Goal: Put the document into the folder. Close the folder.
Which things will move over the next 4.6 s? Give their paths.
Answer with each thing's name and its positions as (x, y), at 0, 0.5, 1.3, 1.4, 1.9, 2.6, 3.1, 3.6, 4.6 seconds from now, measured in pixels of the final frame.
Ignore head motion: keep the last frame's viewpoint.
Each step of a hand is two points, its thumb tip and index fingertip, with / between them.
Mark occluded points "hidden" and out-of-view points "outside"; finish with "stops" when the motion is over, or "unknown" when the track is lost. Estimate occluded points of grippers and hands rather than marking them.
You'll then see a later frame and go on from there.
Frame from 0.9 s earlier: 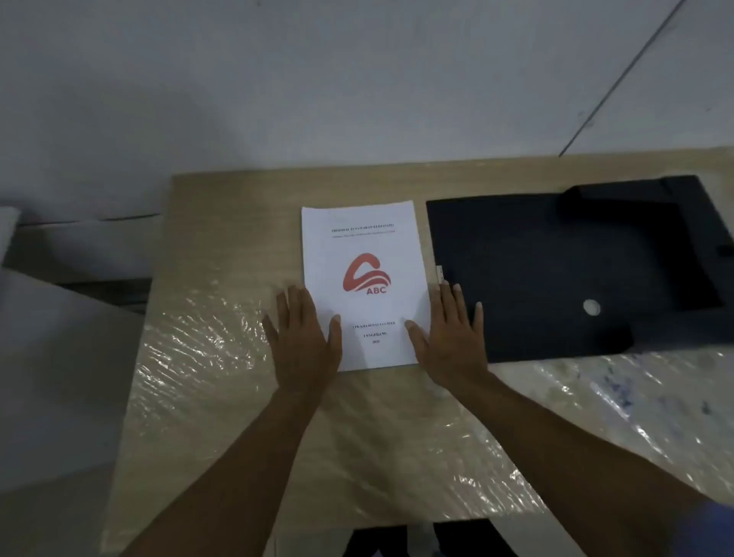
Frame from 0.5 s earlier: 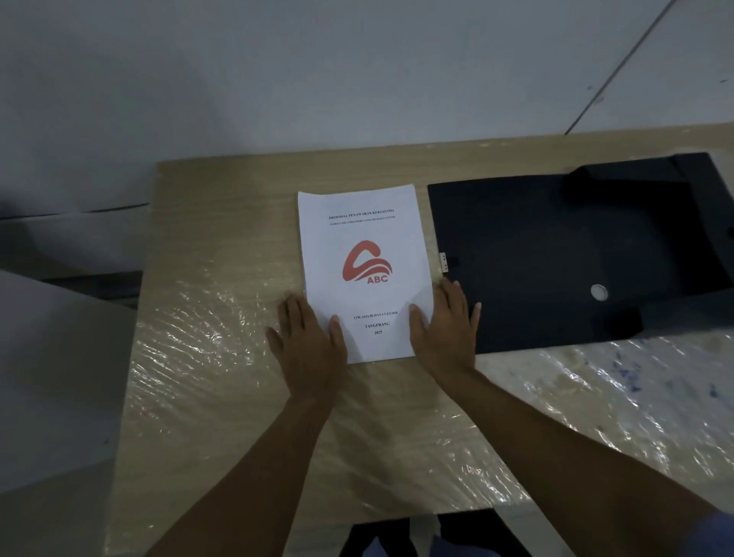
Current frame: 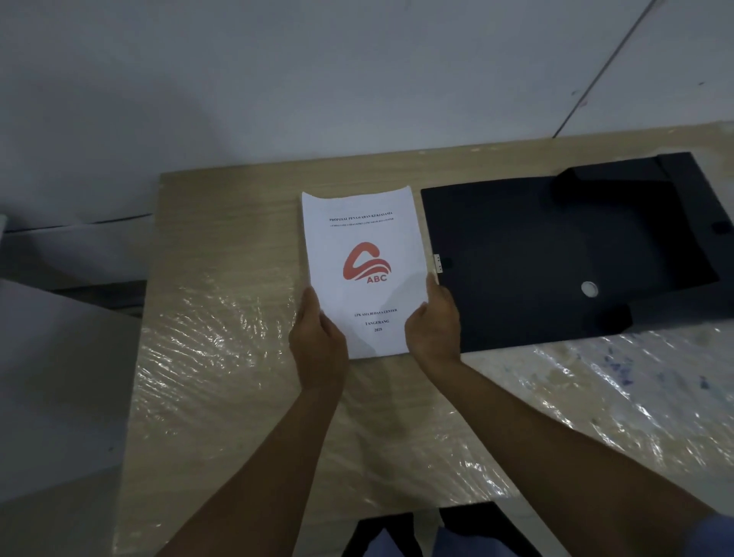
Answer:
white document with red ABC logo: (367, 271) (459, 219) (547, 261) (546, 262) (536, 258) (607, 250) (639, 242) stops
left hand: (314, 315)/(305, 288) (406, 251)/(399, 220) (520, 290)/(506, 262) (520, 292)/(504, 266) (526, 294)/(497, 272) (602, 297)/(573, 274) (622, 277)/(610, 261) (540, 280)/(506, 261) (483, 279)/(448, 274)
right hand: (423, 306)/(429, 274) (539, 254)/(551, 224) (711, 311)/(729, 269) (708, 320)/(731, 272) (700, 321)/(720, 277) (697, 318)/(722, 273) (692, 316)/(719, 275) (686, 319)/(720, 276) (707, 320)/(719, 278)

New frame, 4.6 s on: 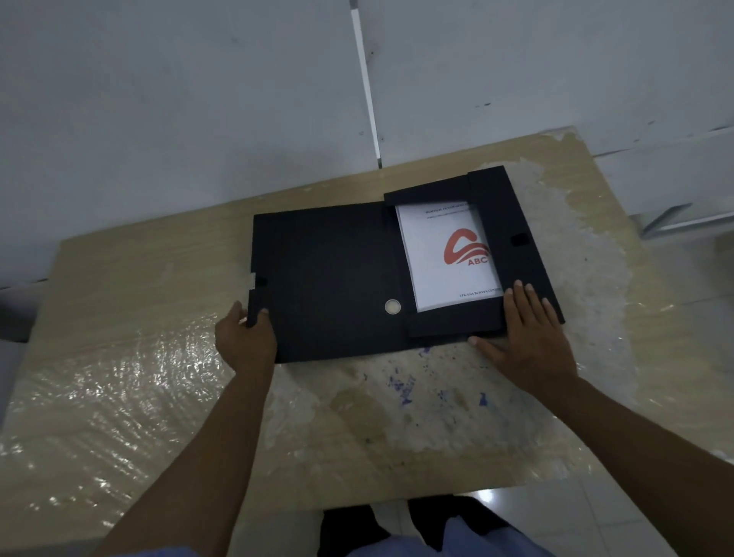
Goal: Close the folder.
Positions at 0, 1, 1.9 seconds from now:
black box folder: (399, 269) (639, 221) (512, 227)
left hand: (267, 311)/(244, 308) (479, 255)/(471, 215) (462, 311)/(453, 280)
right hand: (474, 336)/(512, 291) (577, 283)/(588, 242) (508, 334)/(534, 294)

